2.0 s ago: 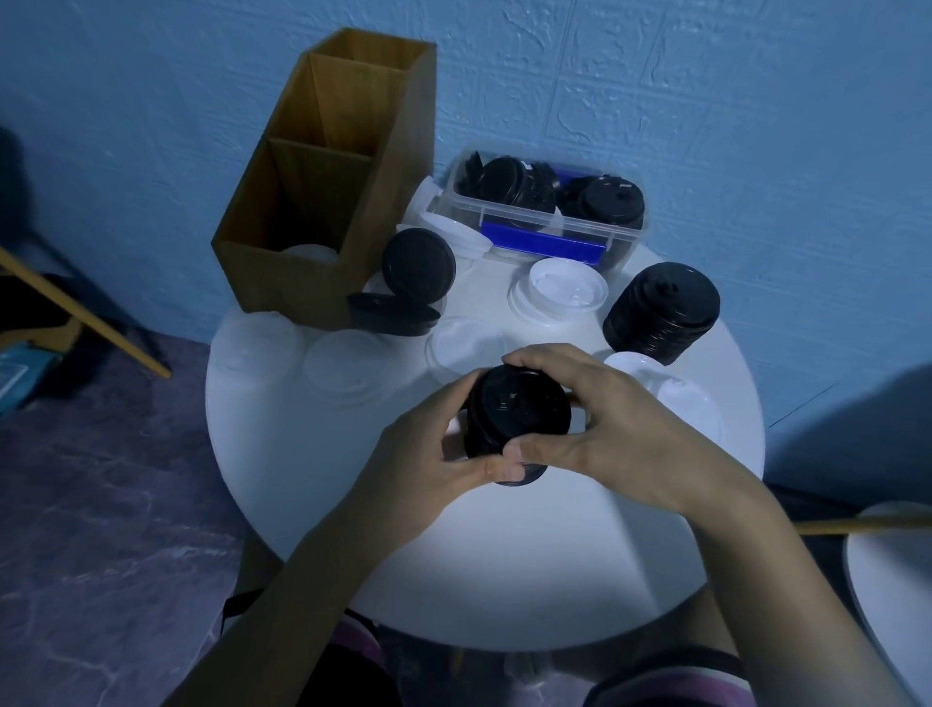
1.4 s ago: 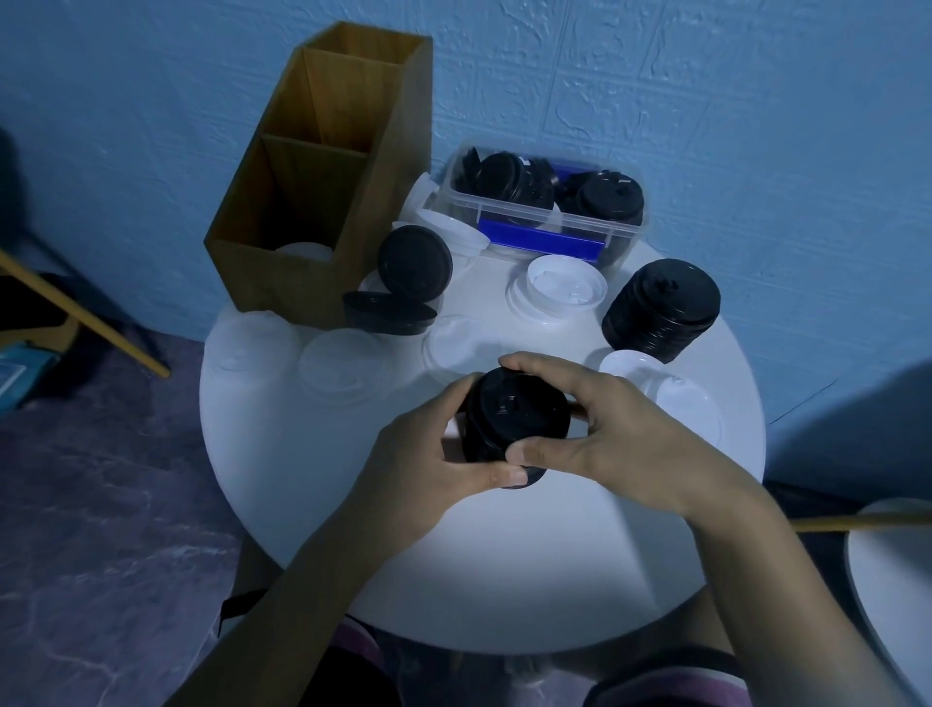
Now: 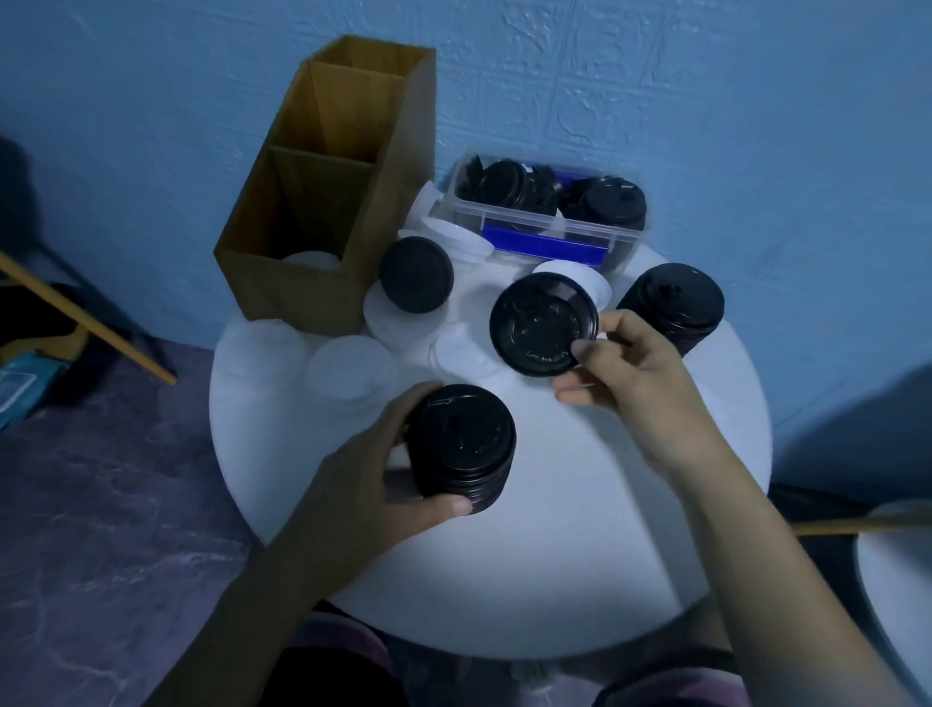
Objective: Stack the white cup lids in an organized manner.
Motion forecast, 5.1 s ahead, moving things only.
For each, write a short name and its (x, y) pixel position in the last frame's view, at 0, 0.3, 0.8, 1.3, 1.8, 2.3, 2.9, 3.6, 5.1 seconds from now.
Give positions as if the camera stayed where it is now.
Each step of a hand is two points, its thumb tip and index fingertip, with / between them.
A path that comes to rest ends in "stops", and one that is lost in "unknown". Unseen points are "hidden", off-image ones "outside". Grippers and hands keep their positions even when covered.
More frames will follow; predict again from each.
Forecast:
stack of black cup lids: (460, 450) (533, 459) (564, 452) (570, 445) (561, 448) (570, 436) (572, 436) (577, 425) (543, 428)
stack of black cup lids: (671, 309) (671, 309) (671, 309) (671, 309) (671, 309) (671, 309) (671, 309) (635, 321) (639, 315)
black cup lid: (462, 430) (535, 439) (552, 432) (569, 426) (571, 421) (574, 417) (575, 418) (581, 407) (545, 406)
black cup lid: (543, 324) (626, 356) (596, 402) (627, 382) (622, 412) (755, 280) (699, 291) (653, 299) (650, 292)
left hand: (465, 508)/(454, 394) (529, 517)/(529, 403) (564, 494)/(562, 387) (566, 493)/(563, 383) (560, 494)/(551, 379) (563, 491)/(570, 389) (570, 494)/(566, 379) (575, 480)/(571, 375) (536, 477)/(534, 375)
right hand: (574, 346)/(573, 339) (652, 361)/(650, 331) (612, 413)/(611, 361) (625, 404)/(632, 355) (603, 446)/(608, 379) (732, 303)/(746, 250) (675, 308)/(675, 268) (630, 314)/(646, 270) (622, 301)/(645, 243)

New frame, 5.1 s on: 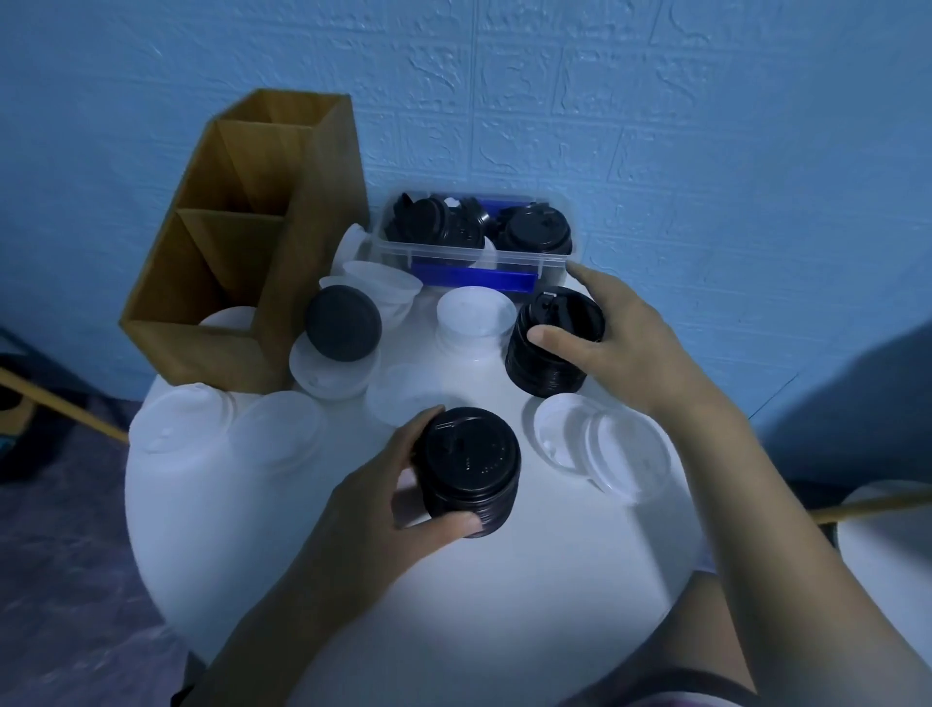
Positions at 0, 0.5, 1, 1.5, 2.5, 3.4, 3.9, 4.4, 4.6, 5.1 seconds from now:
stack of black cup lids: (467, 472) (377, 477) (374, 476) (452, 487) (486, 487) (478, 494) (478, 480) (458, 452) (459, 454) (469, 437)
black cup lid: (467, 449) (375, 455) (373, 454) (449, 469) (488, 467) hidden hidden hidden hidden hidden
black cup lid: (342, 322) (342, 322) (330, 344) (478, 420) (552, 443) (484, 469) (478, 457) (457, 427) (459, 429) (471, 413)
left hand: (465, 525)/(453, 418) (386, 531)/(359, 417) (384, 532)/(357, 420) (459, 536)/(437, 428) (496, 545)/(461, 427) (500, 532)/(478, 444) (495, 521)/(463, 416) (448, 470)/(436, 387) (450, 476)/(438, 393) (475, 462)/(458, 378)
right hand: (535, 332)/(555, 271) (376, 338)/(380, 296) (347, 328)/(345, 306) (512, 408)/(492, 376) (559, 461)/(559, 386) (472, 516)/(467, 417) (450, 506)/(469, 413) (476, 465)/(466, 397) (470, 464)/(464, 386) (480, 435)/(466, 380)

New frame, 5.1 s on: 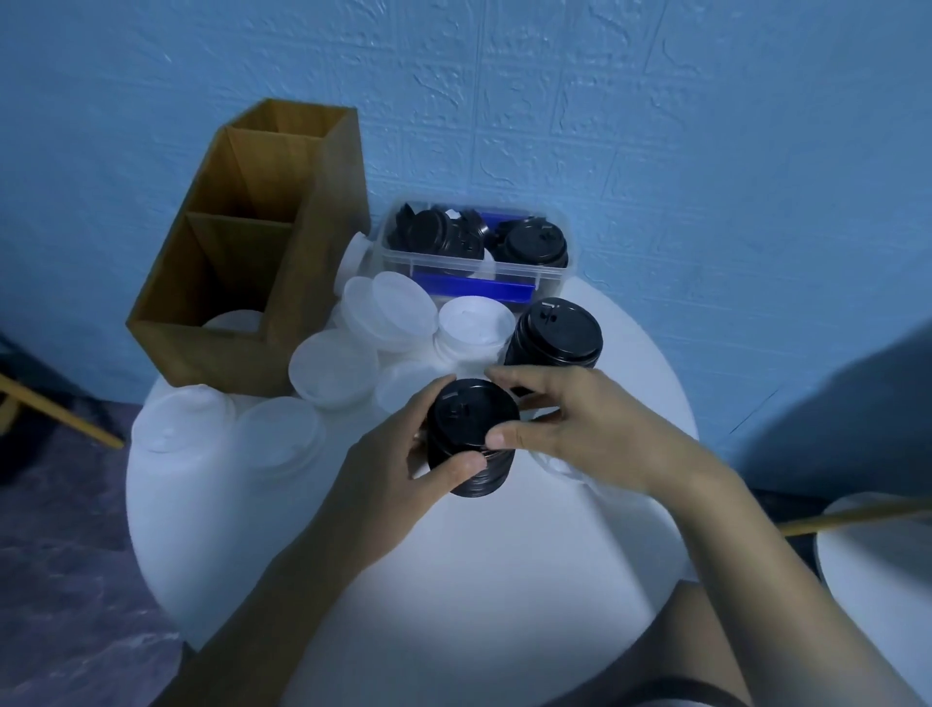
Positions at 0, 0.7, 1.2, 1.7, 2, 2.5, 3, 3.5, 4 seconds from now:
stack of black cup lids: (470, 439) (475, 420) (474, 419) (470, 428) (470, 437) stops
black cup lid: (534, 242) (533, 232) (507, 242) (478, 399) (478, 408) (482, 410) (476, 407) (476, 413) (476, 415)
left hand: (476, 463)/(459, 382) (484, 460)/(467, 372) (484, 459)/(467, 369) (480, 453)/(461, 374) (485, 468)/(463, 387) (490, 466)/(475, 385) (486, 463)/(461, 381) (485, 474)/(473, 398) (488, 476)/(471, 406)
right hand: (483, 437)/(469, 384) (514, 254)/(533, 226) (485, 272)/(492, 209) (476, 439)/(447, 373) (469, 444)/(474, 367) (468, 445)/(482, 361) (474, 443)/(460, 378) (479, 447)/(454, 379) (473, 450)/(459, 386)

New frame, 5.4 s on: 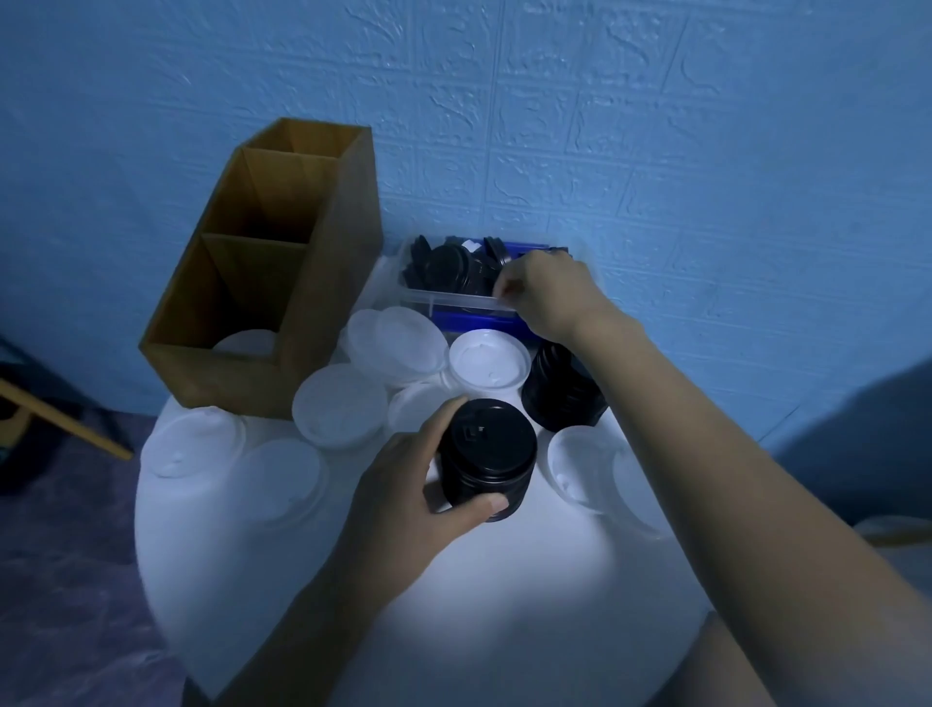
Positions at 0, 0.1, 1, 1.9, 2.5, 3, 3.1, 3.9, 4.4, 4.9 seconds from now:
stack of black cup lids: (486, 459) (487, 464) (486, 461) (490, 470) (496, 479) (497, 479) (495, 479) (499, 481) (503, 480) (494, 476)
black cup lid: (447, 268) (447, 268) (447, 268) (499, 466) (500, 490) (489, 487) (490, 490) (502, 490) (518, 487) (513, 482)
left hand: (505, 512)/(488, 412) (500, 513)/(490, 416) (504, 514)/(489, 414) (503, 505)/(482, 407) (503, 502)/(490, 420) (501, 506)/(489, 432) (502, 510)/(490, 437) (501, 510)/(473, 413) (486, 490)/(474, 407) (489, 494)/(478, 415)
right hand: (518, 291)/(497, 304) (519, 293)/(498, 308) (455, 286)/(450, 263) (512, 464)/(522, 393) (496, 486)/(490, 409) (496, 491)/(477, 413) (497, 487)/(486, 408) (494, 501)/(505, 401) (519, 496)/(517, 418) (509, 490)/(494, 414)

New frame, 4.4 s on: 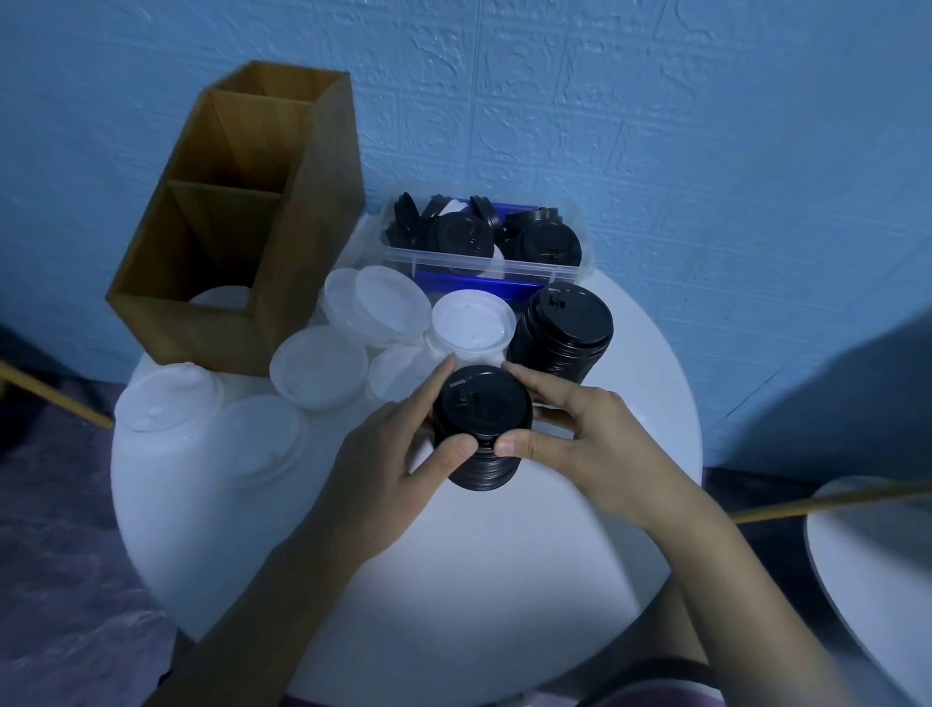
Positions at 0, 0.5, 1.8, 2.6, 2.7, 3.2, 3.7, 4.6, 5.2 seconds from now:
stack of black cup lids: (482, 430) (474, 426) (473, 416) (468, 416) (469, 414) (467, 426) (473, 426) stops
black cup lid: (549, 245) (549, 245) (529, 237) (521, 218) (512, 237) (481, 397) (477, 394) (477, 400) (475, 393)
left hand: (464, 439)/(454, 360) (467, 443)/(458, 367) (469, 442)/(450, 359) (468, 446)/(451, 358) (467, 445)/(447, 357) (468, 436)/(444, 359) (478, 465)/(459, 373) (481, 468)/(456, 379) (459, 438)/(448, 354)
right hand: (498, 445)/(496, 368) (488, 438)/(473, 365) (524, 252)/(533, 224) (544, 218)/(548, 203) (537, 238)/(531, 211) (491, 435)/(490, 350) (465, 426)/(471, 347) (463, 441)/(460, 354) (503, 424)/(493, 355)

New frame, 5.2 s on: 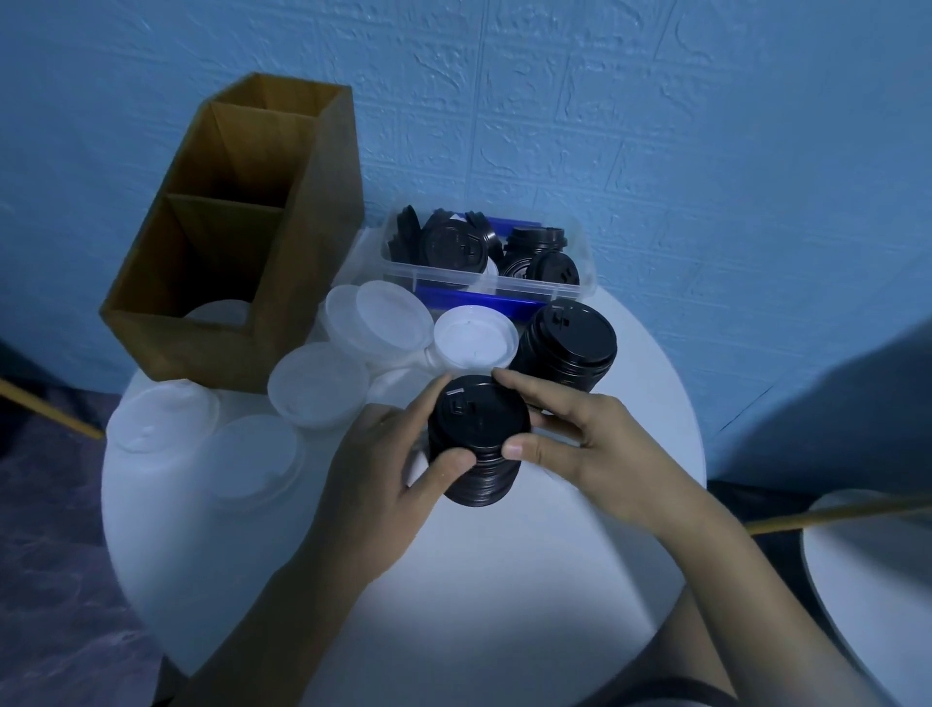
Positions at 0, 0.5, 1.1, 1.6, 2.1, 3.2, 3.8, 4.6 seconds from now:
black cup lid: (479, 413) (475, 409) (471, 404) (452, 412) hidden hidden hidden hidden
black cup lid: (453, 246) (453, 246) (466, 223) (505, 395) (489, 413) (485, 411) (486, 414) (481, 405)
left hand: (463, 460)/(452, 373) (462, 455)/(449, 376) (460, 451)/(445, 370) (463, 451)/(445, 370) (464, 454)/(448, 373) (481, 471)/(463, 388) (480, 479)/(460, 394) (458, 443)/(455, 380)
right hand: (508, 446)/(498, 374) (491, 266)/(480, 243) (482, 225)/(496, 205) (509, 389)/(514, 360) (500, 418)/(477, 363) (478, 468)/(457, 367) (462, 461)/(464, 364) (490, 453)/(488, 376)

